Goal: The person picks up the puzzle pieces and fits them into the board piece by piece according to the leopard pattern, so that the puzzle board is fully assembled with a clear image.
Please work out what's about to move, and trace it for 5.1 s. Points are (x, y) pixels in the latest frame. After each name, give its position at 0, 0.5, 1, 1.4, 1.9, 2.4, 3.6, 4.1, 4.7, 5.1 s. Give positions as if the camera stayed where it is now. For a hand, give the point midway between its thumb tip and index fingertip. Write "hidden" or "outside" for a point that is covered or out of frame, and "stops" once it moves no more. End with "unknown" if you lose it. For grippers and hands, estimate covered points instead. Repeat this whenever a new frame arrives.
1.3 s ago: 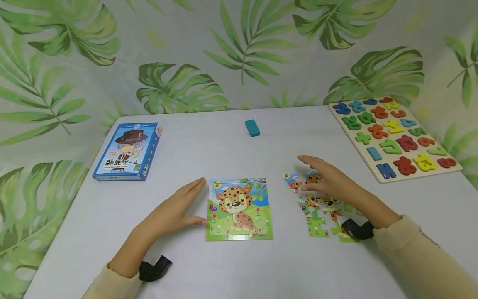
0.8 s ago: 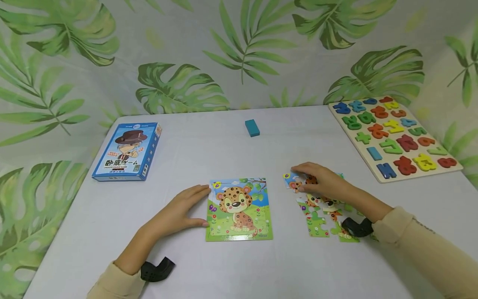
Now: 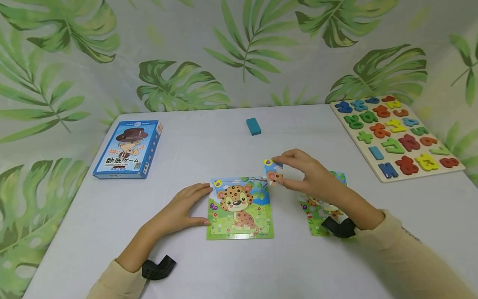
puzzle corner piece with yellow logo: (273, 172) (225, 191) (225, 191) (222, 189) stops
right hand: (277, 171) (236, 193) (235, 193) (231, 190) (229, 189) (254, 178) (318, 175) (319, 178) (319, 177) (314, 175)

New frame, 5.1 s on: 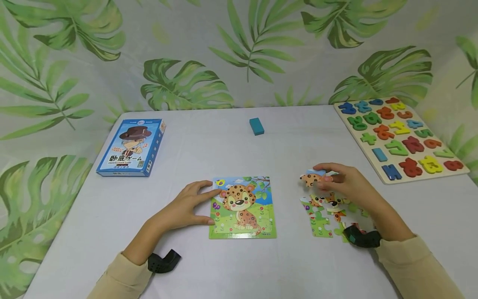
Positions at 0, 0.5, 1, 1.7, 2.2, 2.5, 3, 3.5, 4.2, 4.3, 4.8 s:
puzzle piece with leopard's spotted forehead: (313, 178) (264, 180) (240, 187) stops
right hand: (317, 176) (273, 182) (249, 187) (245, 188) (252, 185) (297, 171) (341, 170) (343, 175) (342, 179) stops

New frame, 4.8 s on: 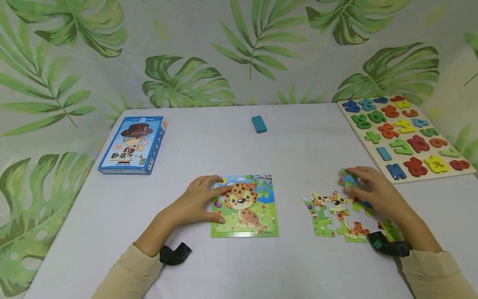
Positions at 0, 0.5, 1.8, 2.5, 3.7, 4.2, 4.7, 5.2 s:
puzzle corner piece with sky and leaves: (348, 179) (323, 178) (259, 188) stops
puzzle piece with purple butterfly and leopard's cheek: (315, 200) (315, 200) (315, 200) (315, 200) (314, 201) (316, 201) (295, 196) (234, 204)
right hand: (347, 179) (322, 180) (259, 190) (307, 187) (320, 200) (320, 201) (300, 197) (244, 205)

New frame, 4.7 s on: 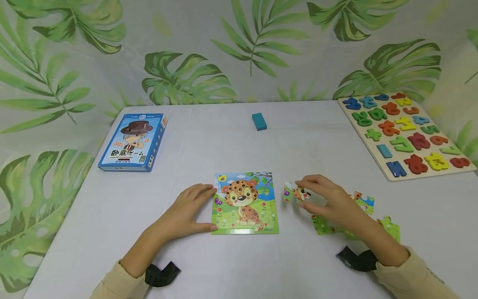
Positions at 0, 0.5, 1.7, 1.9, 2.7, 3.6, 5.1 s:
puzzle piece with purple butterfly and leopard's cheek: (295, 194) (235, 201) (228, 199) stops
puzzle piece with leopard's nose and eye: (339, 200) (339, 200) (339, 200) (339, 200) (339, 200) (339, 200) (327, 199)
right hand: (301, 195) (244, 203) (239, 198) (260, 192) (340, 197) (339, 202) (329, 196)

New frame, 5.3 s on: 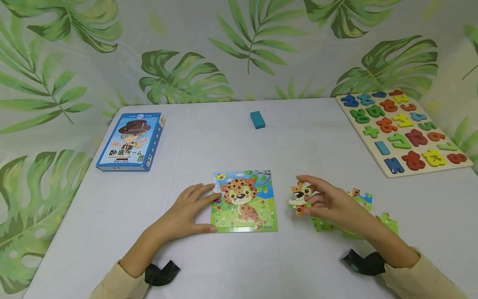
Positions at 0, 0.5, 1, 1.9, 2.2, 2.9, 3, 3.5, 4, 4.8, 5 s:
puzzle piece with leopard's nose and eye: (302, 196) (245, 198) stops
right hand: (304, 194) (250, 196) (245, 195) (244, 197) (245, 196) (248, 197) (254, 196) (334, 186) (364, 186) (360, 192) (360, 194)

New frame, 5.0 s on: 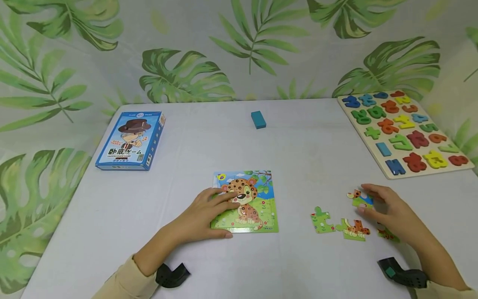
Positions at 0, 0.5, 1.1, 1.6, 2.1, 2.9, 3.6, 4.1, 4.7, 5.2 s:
puzzle edge piece with blue sky and grass: (363, 199) (363, 199) (359, 197) (310, 201) (264, 202) stops
green puzzle corner piece with grass and flowers: (323, 221) (323, 221) (323, 221) (323, 221) (323, 221) (323, 221) (323, 221) (323, 221) (323, 219) (294, 213)
right hand: (361, 196) (357, 196) (354, 195) (305, 201) (260, 202) (258, 201) (307, 206) (322, 213) (324, 218) (294, 212)

